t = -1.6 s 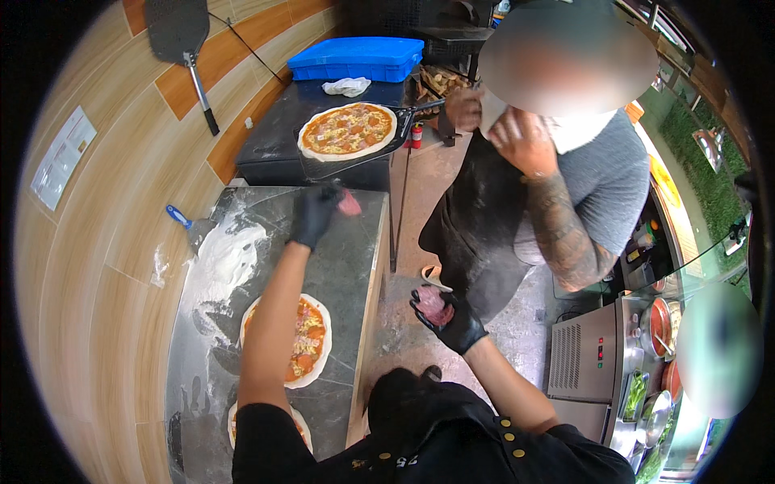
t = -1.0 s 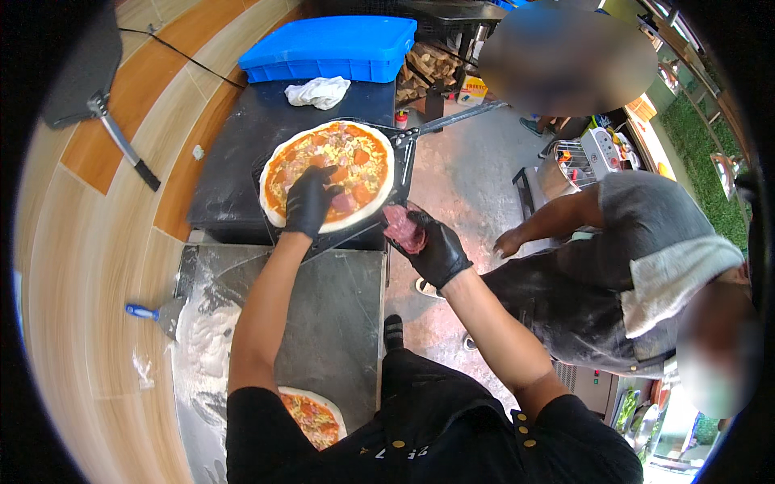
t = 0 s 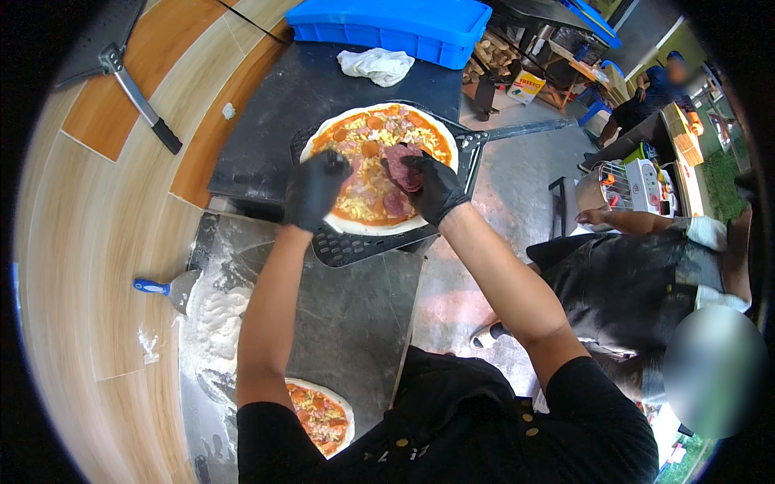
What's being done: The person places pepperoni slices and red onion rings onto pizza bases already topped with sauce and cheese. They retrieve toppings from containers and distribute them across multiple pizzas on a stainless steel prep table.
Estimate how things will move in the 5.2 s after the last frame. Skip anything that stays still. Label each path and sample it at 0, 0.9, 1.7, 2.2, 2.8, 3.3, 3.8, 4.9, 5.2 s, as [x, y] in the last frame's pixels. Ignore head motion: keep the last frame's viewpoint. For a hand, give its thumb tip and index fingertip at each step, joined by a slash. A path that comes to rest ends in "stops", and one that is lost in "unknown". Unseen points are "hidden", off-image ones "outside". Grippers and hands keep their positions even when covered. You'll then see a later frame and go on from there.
stack of salami slices: [403, 167] [376, 143] [354, 137] [381, 128] [420, 137] [425, 156] [428, 158] hidden hidden
salami slice: [349, 168] [351, 201] [351, 201] [351, 201] [351, 201] [351, 201] [351, 201] hidden hidden
salami slice: hidden [334, 162] [329, 179] [329, 180] [329, 180] hidden hidden hidden hidden
left hand: [356, 173]/[348, 170] [322, 166]/[322, 167] [317, 185]/[306, 189] [328, 146]/[317, 145] [357, 121]/[353, 119] [406, 128]/[403, 126] [420, 150]/[416, 140] [404, 164]/[409, 150] [479, 362]/[486, 353]
right hand: [404, 157]/[399, 145] [370, 138]/[368, 126] [350, 132]/[346, 124] [374, 114]/[365, 115] [426, 116]/[410, 114] [436, 128]/[415, 123] [439, 159]/[432, 122] [477, 199]/[470, 182] [518, 386]/[519, 376]

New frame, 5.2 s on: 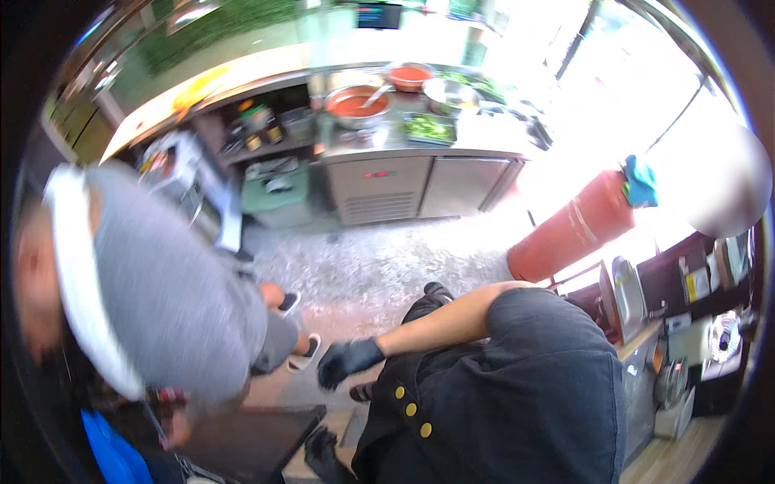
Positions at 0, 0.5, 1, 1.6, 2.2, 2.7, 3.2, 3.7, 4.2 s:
stack of salami slices: hidden [513, 120] [510, 123] [507, 127] [526, 122] [488, 175] [443, 465] outside outside
left hand: [324, 428]/[316, 418] [488, 158]/[484, 154] [497, 127]/[497, 126] [494, 131]/[493, 129] [502, 124]/[491, 115] [483, 184]/[477, 178] outside outside outside
right hand: [335, 386]/[325, 383] [514, 126]/[513, 126] [500, 128]/[500, 128] [506, 128]/[502, 128] [528, 121]/[522, 122] [487, 177]/[480, 181] [442, 463]/[432, 467] outside outside

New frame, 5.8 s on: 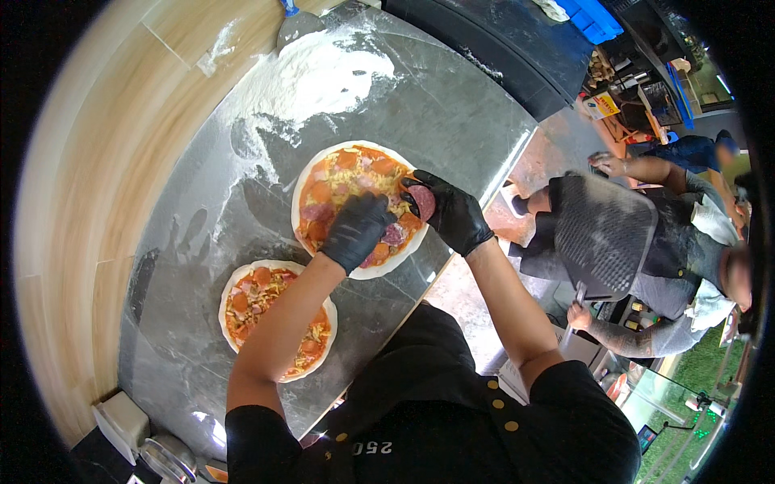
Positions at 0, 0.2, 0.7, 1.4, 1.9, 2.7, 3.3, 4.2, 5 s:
stack of salami slices: [420, 201] [425, 202] [394, 205] [394, 215] [400, 224] [391, 218] [408, 223] [389, 208] hidden
left hand: [387, 218]/[382, 215] [376, 224]/[378, 219] [350, 181]/[340, 173] [374, 206]/[372, 197] [356, 182]/[345, 184] [386, 227]/[386, 218] [397, 210]/[394, 194] [378, 219]/[373, 216] [373, 239]/[378, 228]
right hand: [431, 186]/[416, 174] [433, 187]/[419, 176] [407, 196]/[390, 177] [402, 205]/[389, 192] [412, 213]/[399, 201] [406, 222]/[399, 206] [424, 222]/[418, 207] [407, 202]/[397, 187] [428, 188]/[412, 187]

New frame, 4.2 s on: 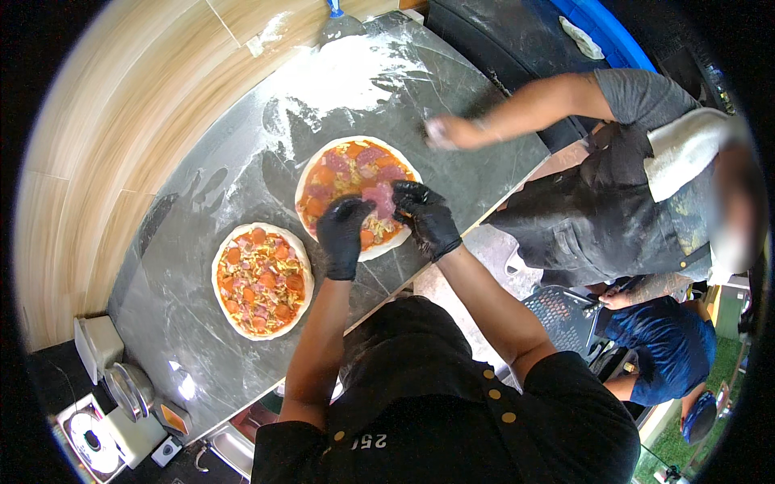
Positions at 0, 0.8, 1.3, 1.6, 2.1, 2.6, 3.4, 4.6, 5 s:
left hand: [368, 206]/[364, 203] [363, 226]/[370, 217] [427, 383]/[437, 377] [439, 462]/[445, 461] outside outside outside outside outside
right hand: [399, 197]/[394, 182] [424, 190]/[408, 186] [445, 404]/[453, 397] outside outside outside outside outside outside

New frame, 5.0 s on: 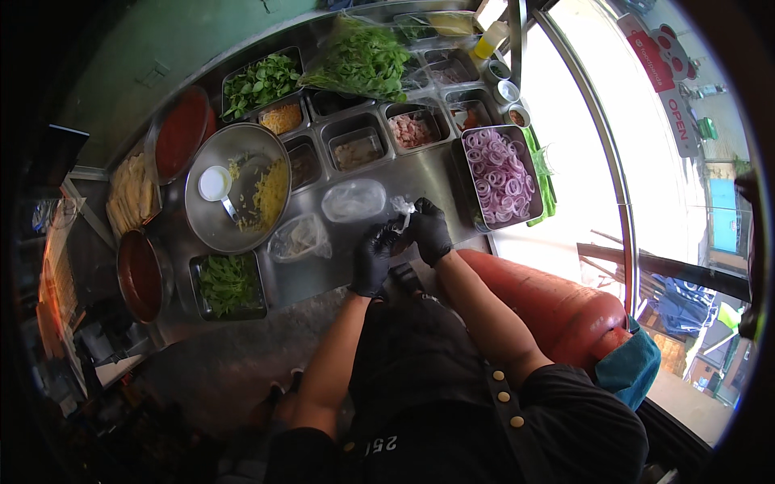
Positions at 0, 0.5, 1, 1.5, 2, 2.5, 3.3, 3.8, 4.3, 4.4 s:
stack of salami slices: [395, 240] [393, 236] [390, 232] [387, 227] [437, 270] [462, 322] [384, 320] [280, 274] [315, 402] [338, 422]
knotted clear plastic bag: [400, 221] [413, 222] [431, 241] [400, 221] [452, 270] [475, 314] [399, 298] [331, 238] hidden hidden
left hand: [393, 237]/[397, 231] [404, 241]/[407, 230] [420, 266]/[428, 262] [361, 224]/[364, 219] [411, 266]/[415, 260] [436, 306]/[450, 295] [386, 309]/[382, 292] [302, 266]/[293, 255] [326, 369]/[323, 362] [344, 388]/[338, 383]
right hand: [403, 217]/[401, 214] [416, 211]/[416, 212] [427, 207]/[419, 207] [382, 236]/[380, 215] [423, 270]/[417, 247] [458, 283]/[437, 275] [402, 261]/[390, 267] [350, 220]/[345, 212] [374, 155]/[368, 146] [355, 141]/[348, 131]

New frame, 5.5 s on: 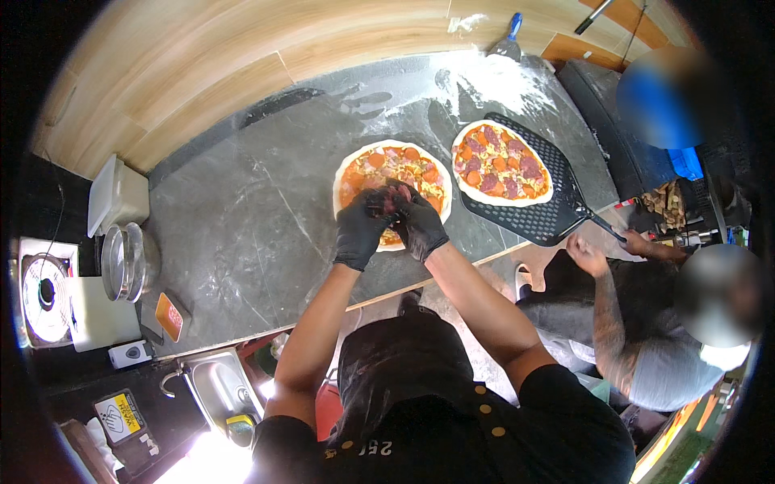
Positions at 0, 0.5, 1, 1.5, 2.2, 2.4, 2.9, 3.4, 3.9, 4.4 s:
stack of salami slices: [390, 198] [406, 206] [401, 206] [399, 212] [415, 216] [435, 209] [455, 201] [405, 195] [401, 187] [414, 202]
left hand: [391, 211]/[387, 199] [373, 216]/[369, 204] [392, 213]/[386, 200] [371, 201]/[375, 198] [394, 217]/[396, 207] [398, 225]/[399, 217] [404, 220]/[403, 207] [362, 178]/[367, 174] [399, 190]/[399, 182] [384, 160]/[378, 159]
right hand: [397, 194]/[393, 181] [407, 202]/[406, 194] [406, 207]/[406, 197] [397, 206]/[399, 202] [406, 223]/[410, 216] [422, 217]/[422, 208] [434, 204]/[438, 196] [416, 182]/[403, 178] [410, 187]/[396, 181] [429, 192]/[417, 185]

